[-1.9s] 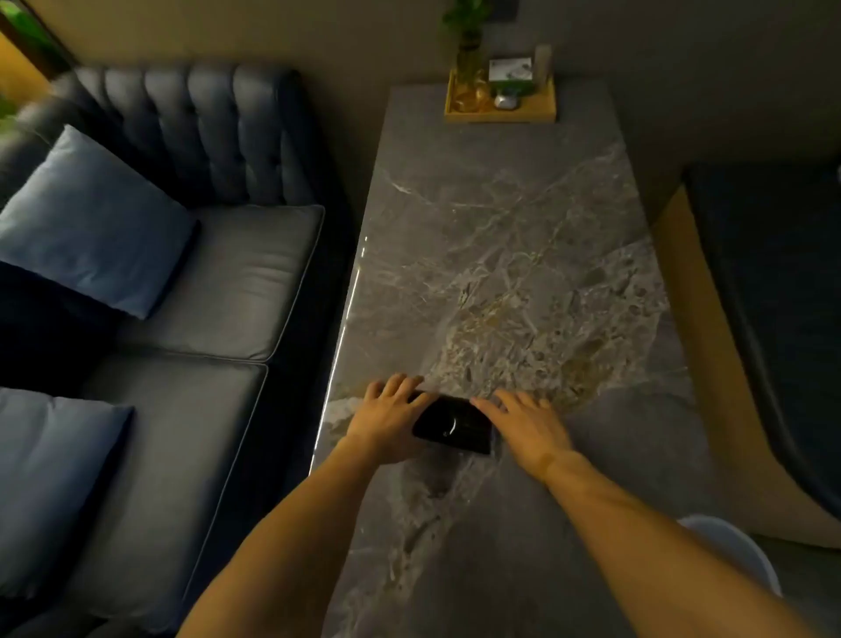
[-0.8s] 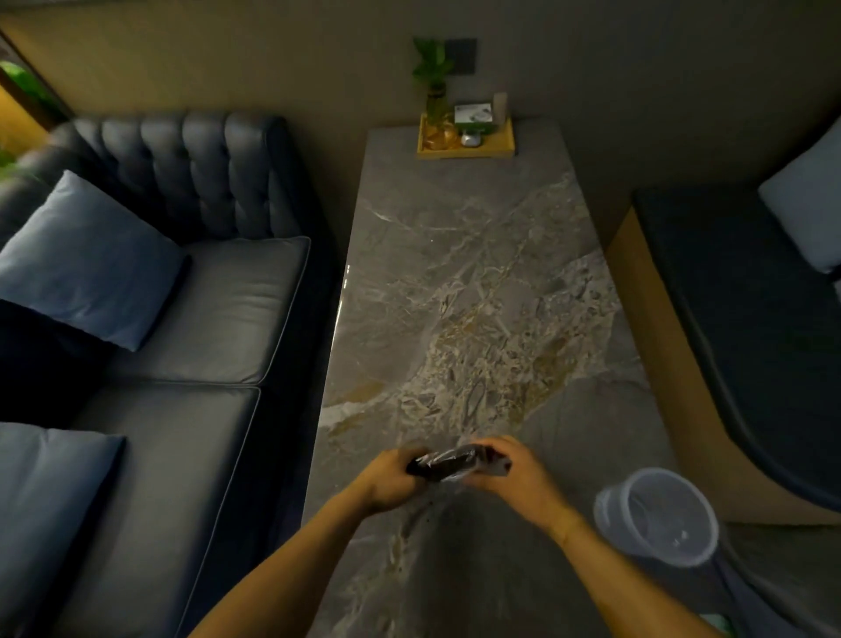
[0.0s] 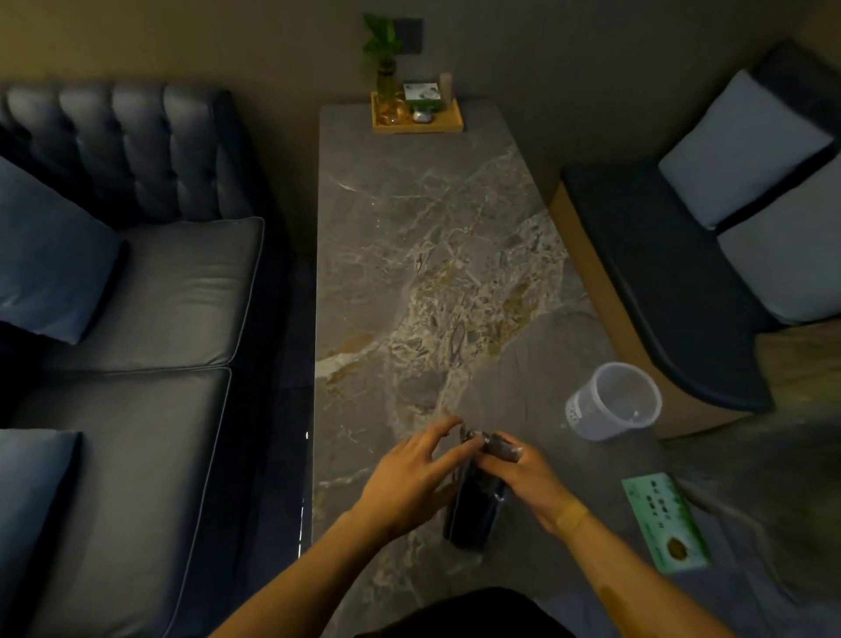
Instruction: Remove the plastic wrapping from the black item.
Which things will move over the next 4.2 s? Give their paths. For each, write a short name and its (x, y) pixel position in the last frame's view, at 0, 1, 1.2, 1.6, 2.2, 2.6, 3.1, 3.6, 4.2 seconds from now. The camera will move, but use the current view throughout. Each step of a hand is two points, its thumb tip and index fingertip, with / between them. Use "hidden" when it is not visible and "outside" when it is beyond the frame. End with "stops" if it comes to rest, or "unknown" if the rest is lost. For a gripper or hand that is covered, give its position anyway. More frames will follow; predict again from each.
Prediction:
bundle of black straws: (476, 497) (530, 516) (528, 516) (526, 518) (508, 499) (502, 474) (517, 420) (532, 422) (526, 417)
clear plastic wrapping: (478, 489) (532, 497) (530, 499) (532, 502) (518, 493) (516, 468) (528, 420) (539, 417) (534, 407)
left hand: (456, 487)/(479, 434) (501, 423)/(504, 430) (499, 433)/(500, 431) (506, 435)/(505, 431) (492, 424)/(490, 420) (466, 388)/(472, 390) (481, 354)/(477, 335) (568, 443)/(538, 390) (535, 414)/(527, 417)
right hand: (473, 454)/(467, 438) (519, 450)/(506, 454) (515, 454)/(511, 445) (501, 455)/(516, 413) (544, 413)/(537, 408) (560, 411)/(556, 409) (559, 388)/(560, 364) (539, 380)/(553, 356) (548, 378)/(551, 350)

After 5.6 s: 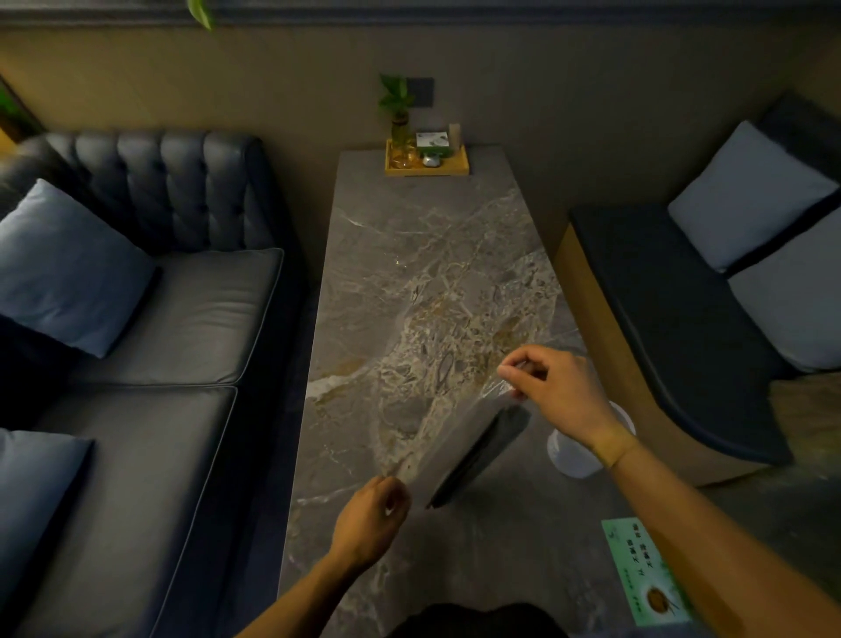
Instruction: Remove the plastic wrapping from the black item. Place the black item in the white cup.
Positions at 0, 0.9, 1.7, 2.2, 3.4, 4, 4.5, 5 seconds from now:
bundle of black straws: (478, 455) (475, 399) (493, 391) (508, 385) (584, 414) (603, 432) stops
clear plastic wrapping: (460, 441) (537, 400) (593, 410) (605, 395) (674, 375) (709, 342) (585, 327) (403, 478)
left hand: (409, 498)/(408, 502) (412, 373)/(410, 368) (464, 345)/(464, 340) (503, 322)/(508, 317) (619, 280)/(620, 273) (647, 238)/(656, 231) (449, 215)/(444, 211) (294, 435)/(290, 436)
right hand: (503, 370)/(505, 376) (633, 375)/(619, 375) (645, 407)/(632, 405) (645, 415)/(633, 407) (647, 427)/(639, 416) (653, 412)/(648, 411) (634, 354)/(638, 368) (507, 399)/(505, 402)

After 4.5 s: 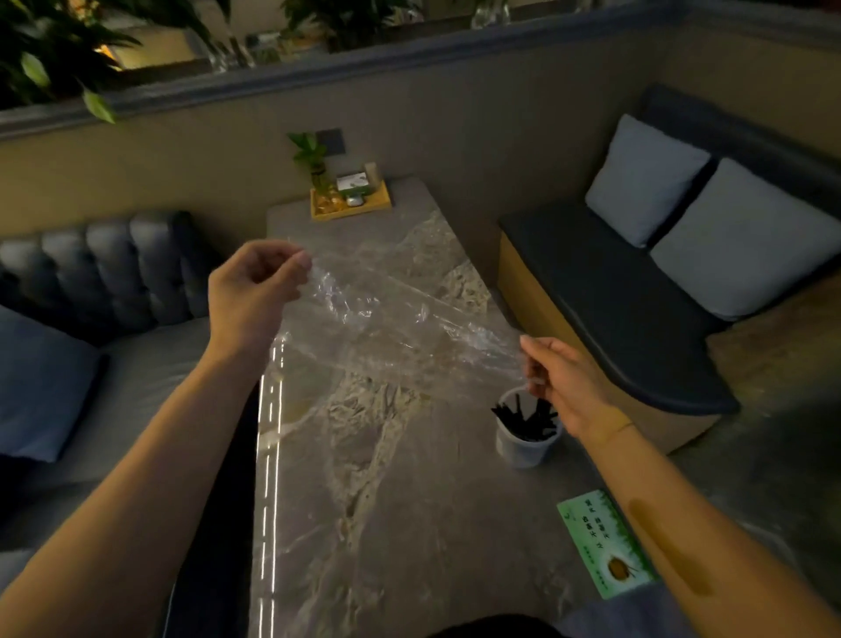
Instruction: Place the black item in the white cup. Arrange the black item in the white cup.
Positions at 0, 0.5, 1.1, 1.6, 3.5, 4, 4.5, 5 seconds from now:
bundle of black straws: (527, 421) (527, 421) (527, 421) (527, 421) (541, 390) (530, 411) stops
clear plastic wrapping: (407, 329) (334, 493) (352, 620) (363, 613) (368, 603) stops
left hand: (307, 255)/(302, 252) (229, 489)/(223, 491) (261, 608)/(260, 603) (266, 594)/(258, 581) (559, 401)/(538, 364) (556, 416)/(530, 375) (550, 404)/(533, 379) (544, 410)/(534, 387)
right hand: (521, 341)/(525, 352) (422, 407)/(426, 411) (438, 552)/(440, 541) (451, 540)/(464, 517) unknown

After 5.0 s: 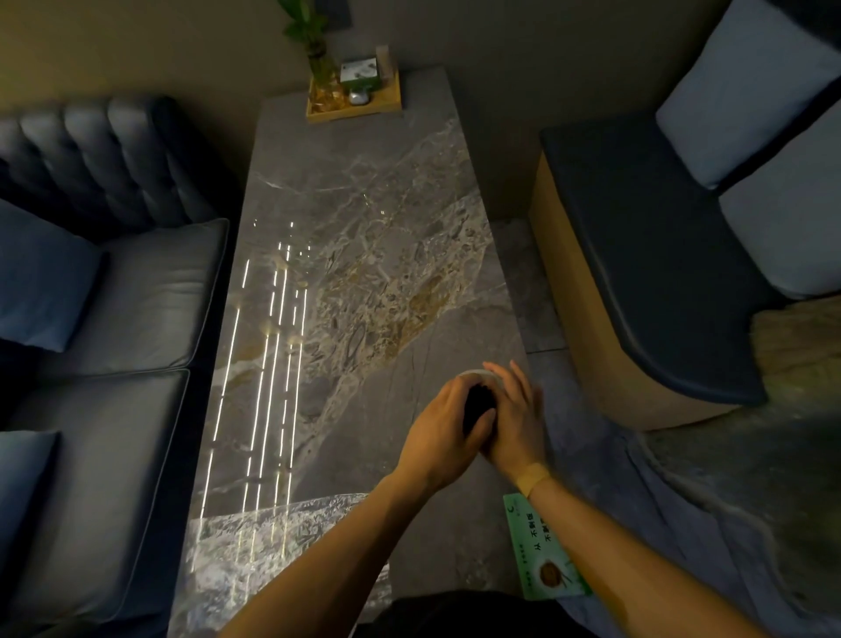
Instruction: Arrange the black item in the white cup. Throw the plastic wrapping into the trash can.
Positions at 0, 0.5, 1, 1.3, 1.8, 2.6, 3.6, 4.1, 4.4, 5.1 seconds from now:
bundle of black straws: (478, 406) (457, 392) (454, 393) (460, 398) (460, 392) (460, 392) (460, 392) (460, 392) hidden hidden
clear plastic wrapping: (282, 559) (282, 559) (282, 559) (282, 559) (282, 559) (289, 571) outside outside outside outside
left hand: (492, 412)/(488, 381) (474, 393)/(456, 354) (474, 422)/(431, 355) (453, 454)/(407, 390) (347, 523)/(341, 481) (240, 589)/(242, 511) outside outside outside outside
right hand: (473, 416)/(475, 379) (450, 422)/(465, 357) (447, 428)/(474, 356) (449, 441)/(484, 365) (476, 518)/(495, 497) (366, 584)/(393, 563) outside outside outside unknown

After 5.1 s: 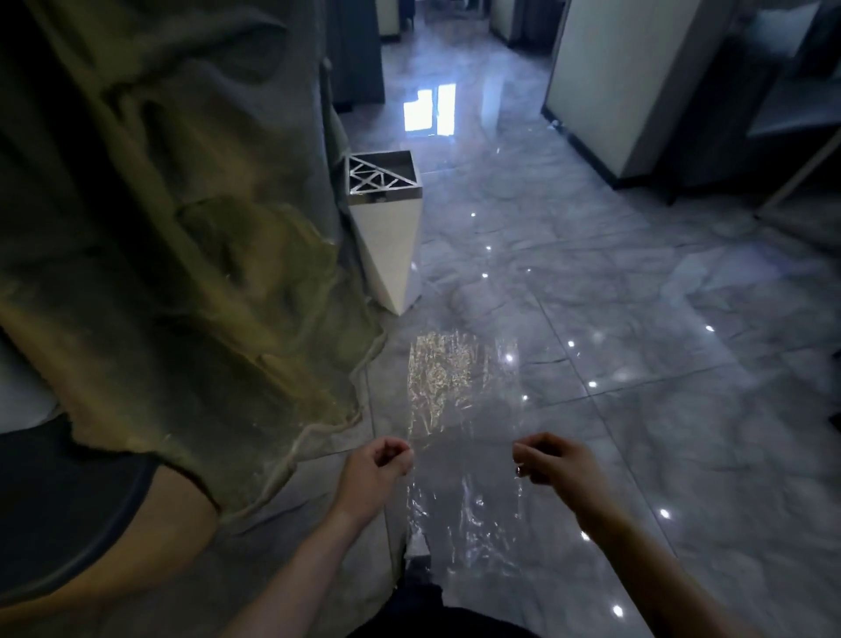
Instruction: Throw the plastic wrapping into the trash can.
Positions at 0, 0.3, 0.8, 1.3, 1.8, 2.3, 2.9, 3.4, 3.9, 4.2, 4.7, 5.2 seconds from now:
clear plastic wrapping: (464, 454) (447, 374) (471, 298) (523, 214) (515, 174) (480, 128) (464, 97) (449, 76) (404, 79) (399, 105) (407, 126) (412, 134)
left hand: (408, 452)/(409, 450) (404, 378)/(403, 373) (434, 302)/(435, 297) (485, 229)/(487, 223) (481, 184)/(481, 186) (455, 142)/(455, 140) (442, 117)/(442, 115) (437, 111)/(438, 104) (393, 115)/(395, 109) (397, 139)/(398, 136) (413, 143)/(405, 147) (412, 150)/(410, 155)
right hand: (514, 445)/(511, 445) (495, 373)/(492, 374) (512, 299)/(509, 301) (555, 217)/(553, 220) (543, 173)/(540, 177) (507, 130)/(505, 132) (486, 103)/(485, 102) (461, 75)/(459, 70) (408, 71)/(407, 68) (401, 96)/(400, 97) (402, 125)/(401, 127) (407, 134)/(403, 142)

